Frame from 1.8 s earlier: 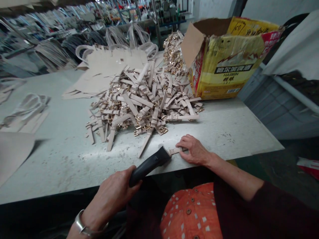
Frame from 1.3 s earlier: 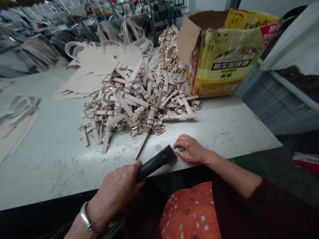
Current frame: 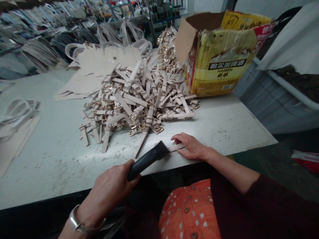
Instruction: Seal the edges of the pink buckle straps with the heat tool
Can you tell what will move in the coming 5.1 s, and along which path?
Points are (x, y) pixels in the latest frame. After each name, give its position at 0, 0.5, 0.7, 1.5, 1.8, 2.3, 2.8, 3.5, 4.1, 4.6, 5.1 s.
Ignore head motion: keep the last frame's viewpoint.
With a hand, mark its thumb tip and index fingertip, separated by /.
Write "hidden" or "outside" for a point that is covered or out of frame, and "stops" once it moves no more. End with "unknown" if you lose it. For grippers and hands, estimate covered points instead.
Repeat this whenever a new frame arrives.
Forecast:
black handheld heat tool: (148, 159) (143, 156) (144, 160) (143, 167) (144, 167) (143, 170) (135, 175) (149, 165) (151, 164) stops
pink buckle strap: (178, 147) (176, 148) (175, 148) (205, 127) (213, 124) stops
pink buckle strap: (176, 116) (176, 116) (176, 116) (176, 116) (176, 117) (173, 130) (171, 150) (177, 151) (179, 151) (180, 151) (183, 149)
left hand: (138, 174)/(134, 172) (137, 172)/(133, 171) (135, 178)/(134, 176) (135, 184)/(134, 184) (136, 185)/(135, 185) (135, 188)/(133, 188) (129, 194)/(125, 197) (136, 182)/(135, 179) (139, 181)/(137, 178) stops
right hand: (180, 150)/(172, 141) (179, 151)/(172, 143) (177, 152)/(173, 147) (202, 129)/(200, 127) (181, 121)/(180, 116) (169, 135)/(167, 132) (165, 153)/(163, 150) (172, 156)/(169, 152) (177, 154)/(173, 153) (176, 155)/(174, 154) (173, 151)/(174, 152)

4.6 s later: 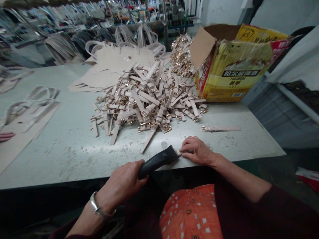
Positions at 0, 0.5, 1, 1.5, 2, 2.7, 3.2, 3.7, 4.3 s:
black handheld heat tool: (158, 161) (159, 162) (159, 162) (166, 166) (167, 160) (153, 157) (156, 155) (150, 169) (151, 171)
pink buckle strap: (186, 151) (189, 150) (190, 150) (191, 150) (190, 149) (188, 149) (188, 149) (187, 158) (186, 156)
left hand: (145, 177)/(144, 174) (147, 177)/(145, 175) (147, 177)/(145, 174) (150, 180)/(149, 178) (154, 173)/(152, 171) (145, 171)/(142, 171) (148, 170)/(144, 169) (141, 185)/(138, 184) (142, 186)/(140, 185)
right hand: (183, 155)/(180, 154) (180, 151)/(181, 152) (187, 147)/(184, 146) (188, 152)/(187, 149) (191, 150)/(187, 147) (187, 150)/(184, 146) (187, 150)/(185, 149) (186, 159)/(185, 160) (185, 159)/(186, 162)

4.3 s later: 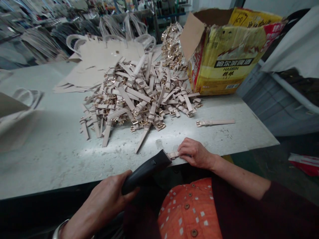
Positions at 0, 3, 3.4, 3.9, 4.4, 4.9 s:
black handheld heat tool: (146, 171) hidden (139, 170) (149, 165) (158, 157) (156, 158)
pink buckle strap: (181, 153) hidden (224, 124) stops
pink buckle strap: hidden (193, 95) (177, 141) (183, 147) stops
right hand: (181, 156)/(181, 159) (197, 97)/(193, 92) (174, 140)/(170, 138) (180, 148)/(178, 146) (182, 148)/(178, 147) (183, 147)/(179, 146)

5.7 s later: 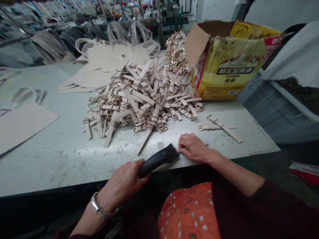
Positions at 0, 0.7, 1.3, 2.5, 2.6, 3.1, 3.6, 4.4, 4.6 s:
black handheld heat tool: (159, 159) (158, 160) (167, 165) (148, 156) (146, 159) (156, 169) (160, 160) (148, 168) (146, 170)
pink buckle strap: (188, 148) (189, 147) (188, 147) (185, 148) (184, 150) (185, 157) (189, 151) hidden hidden
left hand: (145, 175)/(144, 173) (146, 175)/(145, 173) (150, 179)/(150, 175) (140, 171)/(136, 171) (138, 175)/(134, 176) (145, 185)/(143, 183) (149, 175)/(148, 175) (139, 181)/(139, 185) (137, 184)/(137, 187)
right hand: (181, 150)/(181, 151) (187, 162)/(189, 164) (187, 149)/(184, 147) (184, 148)/(183, 147) (184, 150)/(184, 150) (186, 158)/(187, 159) (189, 153)/(187, 149) (189, 110)/(192, 106) (191, 109)/(192, 106)

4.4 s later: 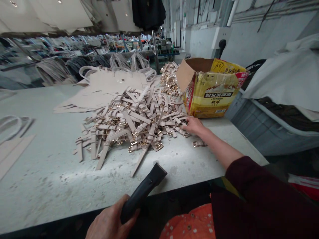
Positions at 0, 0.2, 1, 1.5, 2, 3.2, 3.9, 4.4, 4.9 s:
black handheld heat tool: (144, 191) (142, 194) (135, 198) (148, 183) (149, 180) (150, 199) (160, 189) (163, 191) (168, 186)
pink buckle strap: (183, 119) (186, 119) (179, 169) (179, 171) (178, 171) (180, 176) (183, 175) (185, 171) (186, 172)
left hand: (135, 208)/(133, 213) (132, 212)/(131, 216) (127, 220)/(123, 223) (133, 202)/(131, 201) (136, 198)/(136, 196) (135, 221)/(135, 218) (145, 211)/(143, 211) (147, 213)/(144, 212) (151, 207)/(149, 202)
right hand: (184, 127)/(186, 124) (186, 126)/(186, 124) (182, 170)/(177, 167) (177, 174)/(176, 170) (178, 173)/(176, 170) (179, 179)/(179, 180) (182, 177)/(178, 176) (184, 177)/(174, 167) (188, 176)/(174, 160)

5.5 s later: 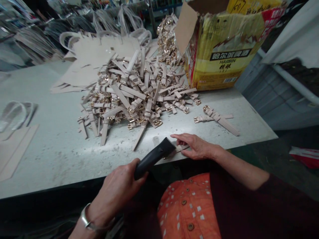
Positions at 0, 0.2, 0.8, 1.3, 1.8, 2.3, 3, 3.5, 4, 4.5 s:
black handheld heat tool: (155, 157) (146, 160) (146, 155) (152, 156) (137, 163) (139, 164) (139, 165) (143, 165) (144, 158) (151, 150)
pink buckle strap: (181, 149) (180, 148) (179, 149) (179, 148) (221, 115) (224, 119) stops
pink buckle strap: (179, 106) (179, 106) (179, 106) (179, 106) (179, 106) (181, 109) (164, 145) (169, 144) (171, 143) (174, 139)
left hand: (145, 172)/(142, 172) (138, 175)/(135, 176) (140, 172)/(137, 173) (146, 169)/(144, 168) (132, 175)/(131, 177) (132, 179)/(131, 179) (131, 182)/(130, 182) (134, 181)/(133, 181) (135, 174)/(134, 174) (141, 167)/(140, 165)
right hand: (184, 151)/(171, 137) (184, 151)/(171, 137) (183, 151)/(172, 138) (180, 152)/(172, 141) (215, 118)/(214, 112) (182, 113)/(181, 112) (169, 144)/(160, 145) (169, 149)/(164, 143) (173, 146)/(161, 136) (171, 146)/(161, 134)

